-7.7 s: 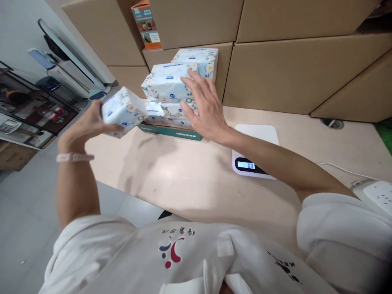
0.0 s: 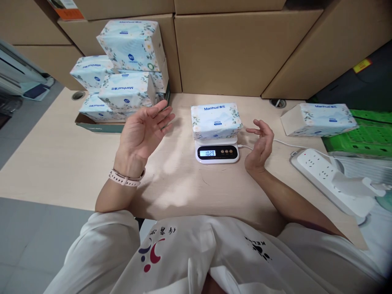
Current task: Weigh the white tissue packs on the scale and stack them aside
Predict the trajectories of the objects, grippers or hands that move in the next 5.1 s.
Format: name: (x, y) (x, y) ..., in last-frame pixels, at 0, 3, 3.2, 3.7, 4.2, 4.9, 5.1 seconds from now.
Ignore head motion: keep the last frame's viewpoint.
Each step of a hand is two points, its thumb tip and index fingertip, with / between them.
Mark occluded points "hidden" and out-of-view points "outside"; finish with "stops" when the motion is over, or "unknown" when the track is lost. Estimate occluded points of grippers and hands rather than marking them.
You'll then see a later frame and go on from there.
white floral tissue pack: (127, 91) (127, 91) (127, 91) (157, 87) (217, 114) stops
left hand: (156, 107)/(166, 105) (179, 65)/(180, 48) (62, 71)/(68, 63) (127, 101)/(148, 92) (206, 126)/(204, 109) (174, 133)/(171, 119) (175, 134)/(174, 122)
right hand: (262, 139)/(257, 120) (257, 90)/(254, 89) (180, 88)/(176, 99) (188, 90)/(181, 81) (242, 120)/(233, 109) (261, 151)/(267, 127) (260, 151)/(267, 126)

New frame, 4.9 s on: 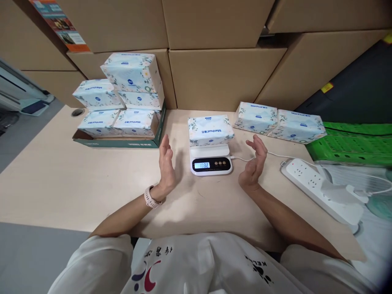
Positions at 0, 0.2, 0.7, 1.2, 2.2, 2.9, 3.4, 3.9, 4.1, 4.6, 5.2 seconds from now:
white floral tissue pack: (210, 131) (210, 131) (210, 131) (210, 131) (210, 131) (210, 130) (329, 101) (315, 107) stops
white floral tissue pack: (132, 72) (132, 72) (132, 72) (132, 72) (132, 72) (132, 72) (132, 72) (132, 72) (132, 72) (132, 72) (193, 103)
left hand: (169, 147)/(166, 134) (169, 149)/(169, 136) (165, 145)/(166, 133) (156, 140)/(159, 129) (158, 136)/(172, 132) (189, 122)/(205, 122) unknown
right hand: (250, 162)/(253, 140) (250, 162)/(253, 140) (249, 158)/(251, 138) (244, 155)/(246, 138) (241, 155)/(237, 138) unknown

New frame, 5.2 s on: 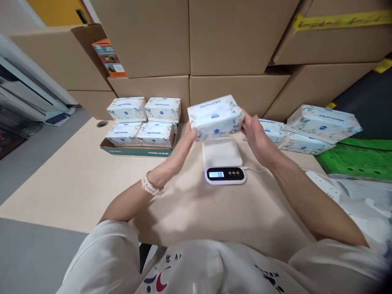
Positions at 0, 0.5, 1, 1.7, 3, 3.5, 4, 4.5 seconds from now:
white floral tissue pack: (215, 118) (226, 145) stops
left hand: (196, 123)/(197, 107) (209, 150)/(209, 144) (189, 147)/(194, 146) (188, 147)/(194, 145) (192, 148)/(196, 146) stops
right hand: (254, 111)/(226, 107) (257, 155)/(246, 144) (269, 166)/(263, 150) (269, 166)/(261, 151) (264, 167)/(259, 152) (264, 166)/(259, 153) (258, 164)/(254, 150) (257, 164)/(251, 149)

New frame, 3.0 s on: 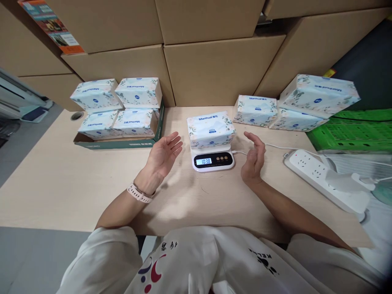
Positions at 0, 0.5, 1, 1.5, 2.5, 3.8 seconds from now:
white floral tissue pack: (318, 95) (318, 95) (318, 95) (318, 95) (318, 95) (333, 93)
white floral tissue pack: (211, 130) (211, 130) (211, 130) (211, 130) (211, 130) (269, 89)
left hand: (173, 137)/(177, 134) (173, 137)/(178, 134) (175, 138)/(179, 135) (175, 137)/(180, 135) (176, 137)/(182, 135) (264, 93)/(244, 78)
right hand: (251, 150)/(247, 135) (251, 150)/(246, 135) (245, 148)/(242, 133) (244, 148)/(239, 132) (243, 148)/(237, 132) (316, 69)/(305, 75)

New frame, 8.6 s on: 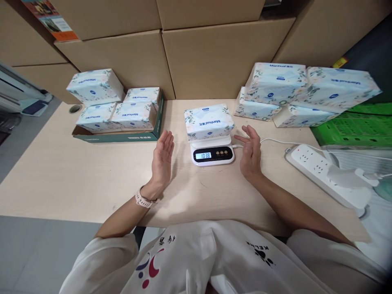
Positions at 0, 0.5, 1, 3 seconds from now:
left hand: (161, 139)/(169, 130) (159, 138)/(168, 129) (159, 138)/(168, 129) (176, 32)/(180, 14)

